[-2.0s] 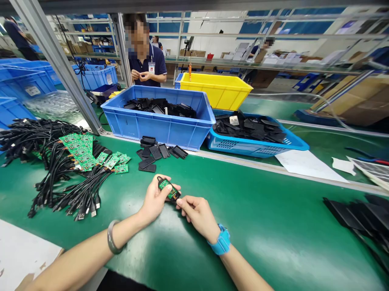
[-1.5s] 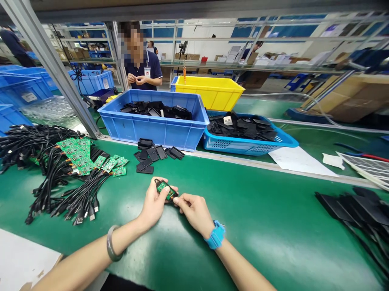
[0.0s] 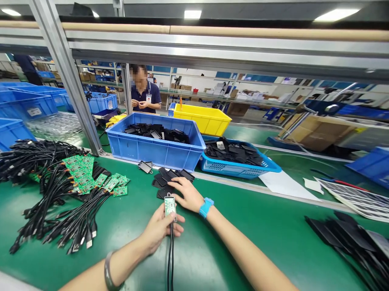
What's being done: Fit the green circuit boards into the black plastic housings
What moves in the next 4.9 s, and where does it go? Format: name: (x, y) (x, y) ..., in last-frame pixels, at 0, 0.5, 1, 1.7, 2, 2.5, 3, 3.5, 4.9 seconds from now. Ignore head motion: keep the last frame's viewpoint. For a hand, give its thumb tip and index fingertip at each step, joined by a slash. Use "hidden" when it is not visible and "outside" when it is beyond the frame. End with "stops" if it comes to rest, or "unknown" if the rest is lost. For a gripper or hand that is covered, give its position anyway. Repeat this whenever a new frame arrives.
green circuit board with black cables: (170, 207) (168, 205) (177, 212) hidden hidden hidden hidden hidden hidden
black plastic housing base: (170, 209) (168, 207) (176, 216) (179, 220) (179, 222) hidden hidden hidden hidden
black plastic housing cover: hidden (169, 189) (184, 208) (178, 219) (178, 220) (196, 202) (228, 201) stops
green circuit board with black cables: hidden hidden hidden hidden hidden hidden (102, 181) (185, 203) (170, 208)
black plastic housing base: hidden (143, 175) (143, 175) (143, 175) (143, 175) (143, 175) (143, 175) hidden (170, 209)
left hand: (178, 211)/(177, 207) (179, 213)/(174, 200) (188, 237)/(186, 216) (185, 237)/(187, 212) (186, 234)/(188, 212) (172, 223)/(174, 195) (98, 188)/(99, 185) (147, 179)/(152, 168) (175, 205)/(174, 197)
right hand: (172, 196)/(167, 185) (165, 189)/(171, 189) (193, 199)/(190, 197) (186, 207)/(179, 208) (186, 208)/(182, 219) (196, 209)/(199, 194) (185, 218)/(179, 210) (190, 212)/(185, 212) (183, 223)/(174, 211)

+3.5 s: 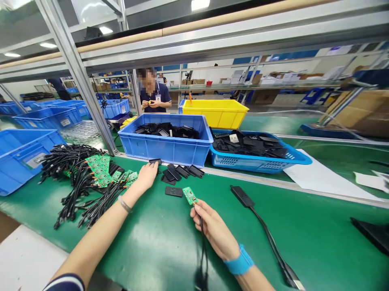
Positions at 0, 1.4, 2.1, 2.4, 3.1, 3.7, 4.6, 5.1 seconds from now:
green circuit board with black cables: (190, 196) (176, 201) (176, 204) (181, 208) (176, 204) (176, 205) (172, 195) (182, 208)
black plastic housing base: hidden (175, 201) (177, 205) (180, 208) (177, 205) (177, 206) (171, 196) (183, 209)
black plastic housing cover: (173, 192) (173, 192) (173, 192) (173, 192) (173, 192) (173, 192) (188, 192) (187, 210)
left hand: (156, 175)/(160, 165) (179, 197)/(180, 191) (181, 199)/(179, 193) (185, 207)/(184, 202) (177, 197)/(176, 192) (177, 198)/(176, 195) (181, 203)/(178, 192) (193, 231)/(194, 211)
right hand: (194, 203)/(191, 205) (188, 215)/(179, 202) (182, 212)/(186, 205) (181, 214)/(177, 198) (183, 215)/(186, 225) (182, 212)/(186, 226) (192, 192)/(194, 192) (193, 202)/(195, 202)

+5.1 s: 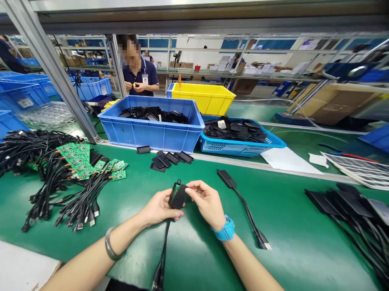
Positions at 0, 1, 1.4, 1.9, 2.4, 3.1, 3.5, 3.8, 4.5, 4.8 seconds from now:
black plastic housing cover: (179, 196) (179, 195) (203, 178) (221, 178) stops
green circuit board with black cables: hidden hidden hidden (99, 167) (192, 181) (180, 183) (176, 187) (174, 189) (170, 191) (169, 192)
black plastic housing base: hidden hidden hidden hidden (158, 164) (167, 179) (172, 189) (170, 190) (169, 192) (170, 193)
left hand: (185, 216)/(185, 196) (187, 209)/(184, 191) (182, 209)/(176, 178) (94, 180)/(99, 175) (153, 175)/(158, 168) (175, 185)/(173, 182) (176, 192)/(177, 181) (177, 196)/(174, 178) (175, 188)/(172, 184) (173, 186)/(169, 183)
right hand: (185, 188)/(186, 187) (180, 190)/(178, 189) (204, 186)/(205, 175) (187, 195)/(184, 187) (191, 187)/(181, 184) (187, 193)/(187, 184) (184, 195)/(181, 188) (183, 197)/(179, 190) (179, 200)/(173, 193) (175, 201)/(177, 198)

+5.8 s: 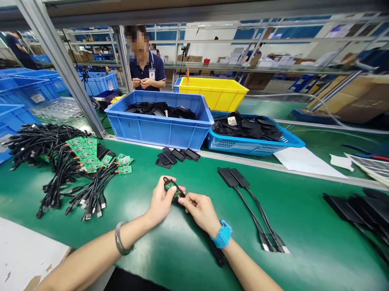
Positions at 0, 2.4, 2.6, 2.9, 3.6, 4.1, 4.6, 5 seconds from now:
green circuit board with black cables: hidden hidden hidden (104, 164) (193, 170) (198, 167) (181, 181) (179, 181)
black plastic housing base: hidden hidden hidden hidden (169, 152) (181, 161) (172, 175) (175, 181)
left hand: (177, 185)/(174, 181) (186, 203)/(184, 176) (163, 184)/(167, 169) (98, 173)/(101, 169) (169, 163)/(177, 157) (177, 164)/(177, 163) (177, 186)/(175, 170) (180, 186)/(180, 172)

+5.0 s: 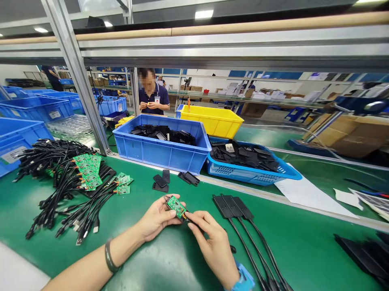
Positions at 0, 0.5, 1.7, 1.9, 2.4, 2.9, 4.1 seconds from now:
green circuit board with black cables: (176, 207) (175, 212) (171, 214) (171, 214) (168, 208) (171, 209) hidden
black plastic housing base: (173, 206) (175, 211) (172, 214) (173, 214) (169, 210) (171, 211) (170, 223)
left hand: (177, 212)/(178, 197) (177, 207)/(178, 203) (175, 207)/(172, 204) (175, 208)/(173, 205) (173, 203)/(172, 206) (176, 204)/(176, 206) (168, 239)/(164, 224)
right hand: (191, 222)/(182, 212) (187, 226)/(176, 218) (177, 224)/(180, 238) (177, 225)/(179, 239) (174, 225)/(178, 242) (175, 226)/(179, 240) (173, 236)/(179, 236)

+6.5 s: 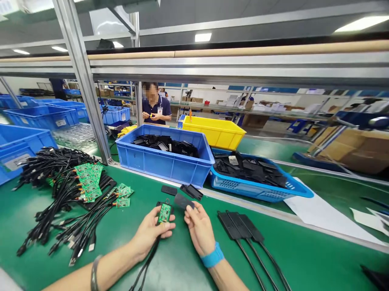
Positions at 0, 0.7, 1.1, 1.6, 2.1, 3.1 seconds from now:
black plastic housing cover: (239, 226) (239, 226) (239, 226) (239, 226) (234, 230) (222, 239)
black plastic housing cover: (229, 226) (229, 226) (229, 226) (229, 226) (224, 231) (213, 245)
black plastic housing base: (165, 215) (171, 219) (172, 221) (172, 212) hidden hidden
black plastic housing cover: (184, 202) (172, 215) (172, 216) (175, 209) (219, 221) (219, 259)
left hand: (172, 222)/(168, 209) (181, 241)/(180, 219) (181, 235)/(181, 218) (181, 234)/(173, 206) (182, 251)/(184, 219) (178, 248)/(180, 222)
right hand: (188, 205)/(190, 202) (178, 209)/(180, 208) (179, 207)/(175, 205) (171, 217)/(176, 197) (213, 227)/(222, 208) (202, 268)/(217, 228)

